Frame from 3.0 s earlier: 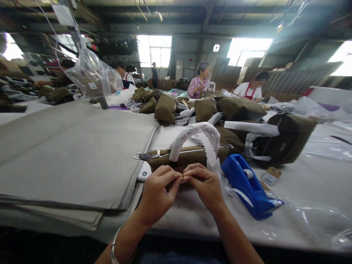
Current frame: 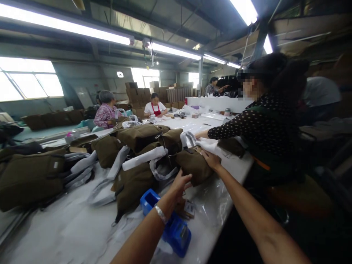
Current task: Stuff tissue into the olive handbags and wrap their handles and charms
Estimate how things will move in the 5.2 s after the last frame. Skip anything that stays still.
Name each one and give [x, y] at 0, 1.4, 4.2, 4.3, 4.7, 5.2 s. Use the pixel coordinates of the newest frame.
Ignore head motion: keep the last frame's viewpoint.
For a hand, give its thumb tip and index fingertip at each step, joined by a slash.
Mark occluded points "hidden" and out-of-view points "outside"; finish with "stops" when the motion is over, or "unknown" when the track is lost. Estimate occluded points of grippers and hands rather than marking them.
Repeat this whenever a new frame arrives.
olive handbag with wrapped handles and tag: [194, 165] [205, 162] stops
olive handbag with wrapped handles: [32, 180] [30, 185] [125, 157] stops
olive handbag with charm: hidden hidden [42, 189] [43, 189] [33, 179] outside
left hand: [193, 176]/[186, 164] [0, 187]/outside [83, 179]/[80, 177] [84, 180]/[81, 179] [42, 161]/[40, 166] outside

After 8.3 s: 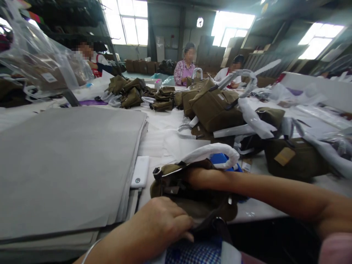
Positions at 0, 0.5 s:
left hand: [196, 242]/[190, 233] [186, 191]/[177, 169]
right hand: [186, 185]/[174, 182] [196, 179]/[187, 169]

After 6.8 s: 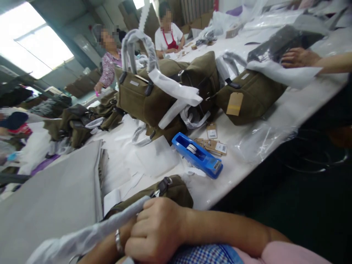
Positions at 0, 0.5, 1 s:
olive handbag with charm: [154, 205] outside outside
right hand: outside/[143, 246] [134, 232]/[140, 206] outside

